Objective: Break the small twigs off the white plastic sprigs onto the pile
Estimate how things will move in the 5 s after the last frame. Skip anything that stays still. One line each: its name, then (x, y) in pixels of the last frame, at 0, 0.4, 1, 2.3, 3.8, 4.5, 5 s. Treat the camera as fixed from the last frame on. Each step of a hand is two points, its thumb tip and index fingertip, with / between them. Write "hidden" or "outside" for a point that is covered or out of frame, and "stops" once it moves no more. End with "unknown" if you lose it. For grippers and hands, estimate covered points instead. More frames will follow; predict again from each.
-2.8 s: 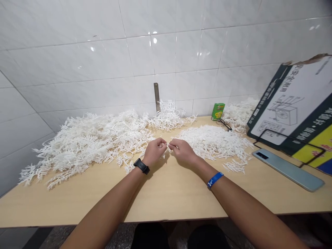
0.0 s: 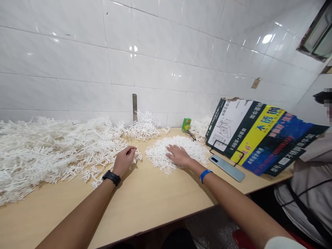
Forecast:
white plastic sprig: (137, 156) (137, 155) (137, 156) (142, 161) (142, 161) (146, 158) (146, 158)
left hand: (135, 149)/(136, 150) (133, 148)/(135, 148) (135, 149)/(137, 146) (145, 152)/(146, 150) (144, 157)/(149, 149) (146, 157)/(148, 155) (146, 157)/(148, 156)
right hand: (167, 152)/(167, 146) (160, 146)/(162, 138) (140, 164)/(140, 168) (147, 155)/(146, 157) (147, 157)/(145, 156) (149, 154)/(149, 157) (149, 154)/(149, 159)

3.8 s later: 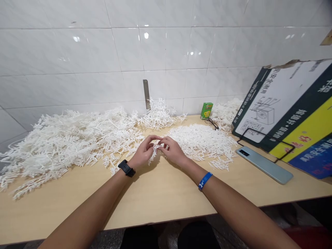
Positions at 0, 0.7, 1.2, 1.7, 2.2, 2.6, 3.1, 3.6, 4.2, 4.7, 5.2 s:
white plastic sprig: (154, 151) (157, 148) (157, 149) (159, 150) (153, 144) (155, 148) (153, 146) stops
left hand: (154, 147)/(160, 140) (157, 147)/(160, 145) (157, 148)/(160, 147) (158, 147)/(158, 148) (159, 147)/(157, 139) (158, 148)/(160, 139) (156, 144)/(157, 145) (156, 144)/(158, 145) (157, 144)/(158, 145) (158, 145)/(159, 146) (157, 146)/(159, 139)
right hand: (159, 147)/(157, 147) (161, 144)/(160, 148) (161, 145)/(161, 150) (161, 144)/(162, 150) (178, 135)/(172, 131) (159, 145)/(157, 148) (160, 144)/(159, 149) (160, 145)/(158, 149) (163, 146)/(164, 151) (162, 146)/(164, 151) (165, 138)/(169, 146)

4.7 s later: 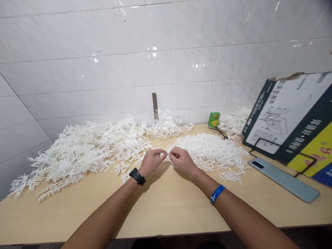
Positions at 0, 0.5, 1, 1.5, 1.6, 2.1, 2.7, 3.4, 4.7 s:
left hand: (167, 154)/(167, 156) (166, 155)/(168, 148) (165, 154)/(167, 154) (166, 154)/(165, 155) (165, 154)/(165, 154) (166, 154)/(168, 155) (167, 153)/(167, 155) (166, 152)/(166, 155) (160, 148)/(164, 147)
right hand: (171, 156)/(172, 161) (173, 147)/(178, 156) (170, 156)/(169, 158) (171, 155)/(170, 158) (171, 155)/(170, 158) (171, 156)/(170, 159) (171, 155)/(171, 158) (169, 154)/(167, 152) (178, 147)/(177, 151)

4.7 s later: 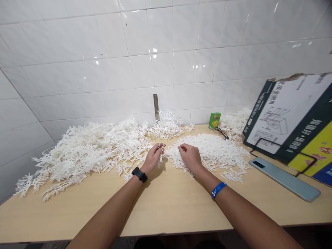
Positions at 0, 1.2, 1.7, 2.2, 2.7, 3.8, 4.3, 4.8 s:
white plastic sprig: (162, 153) (167, 157) (156, 152) (160, 157) (162, 162) (155, 155) stops
left hand: (161, 148)/(165, 147) (168, 154)/(169, 154) (160, 147)/(159, 150) (168, 150)/(167, 152) (169, 152)/(168, 154) (157, 145)/(157, 149) (155, 145)/(156, 148) (153, 144)/(154, 147)
right hand: (179, 147)/(178, 151) (171, 153)/(169, 156) (175, 150)/(171, 154) (175, 148)/(180, 155) (168, 157)/(168, 162) (177, 130)/(177, 131) (179, 143)/(178, 146) (173, 149)/(166, 148)

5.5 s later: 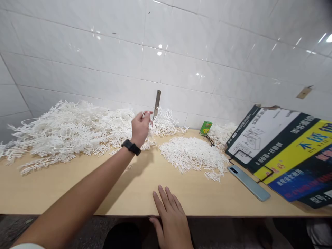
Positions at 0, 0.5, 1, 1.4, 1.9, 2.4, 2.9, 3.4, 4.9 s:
white plastic sprig: (150, 127) outside outside outside outside outside outside outside outside
left hand: (151, 113)/(154, 115) (167, 220)/(177, 204) outside outside (166, 248)/(158, 239) outside outside outside outside
right hand: (155, 219)/(152, 193) outside/(150, 239) outside outside outside (175, 246)/outside outside (183, 242)/(183, 248) outside

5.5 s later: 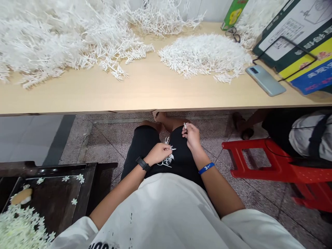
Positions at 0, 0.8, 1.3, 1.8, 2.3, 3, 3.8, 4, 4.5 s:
white plastic sprig: (168, 155) (166, 149) (165, 148) (166, 147) (165, 146) (164, 147) (163, 143) (163, 139) (143, 28)
small white plastic twig: (185, 127) (183, 121) hidden hidden hidden hidden hidden hidden hidden
left hand: (171, 148)/(167, 153) (169, 137)/(165, 143) (167, 135)/(168, 140) (168, 134)/(170, 134) (168, 134)/(169, 132) (166, 133)/(168, 136) (163, 130)/(163, 137) (162, 127)/(164, 136) outside/(157, 2)
right hand: (183, 124)/(181, 130) (184, 109)/(185, 124) (178, 121)/(172, 121) (167, 137)/(168, 141) (168, 138)/(168, 144) (167, 141)/(172, 146) (166, 142)/(171, 150) (174, 116)/(182, 127) (185, 36)/(181, 38)

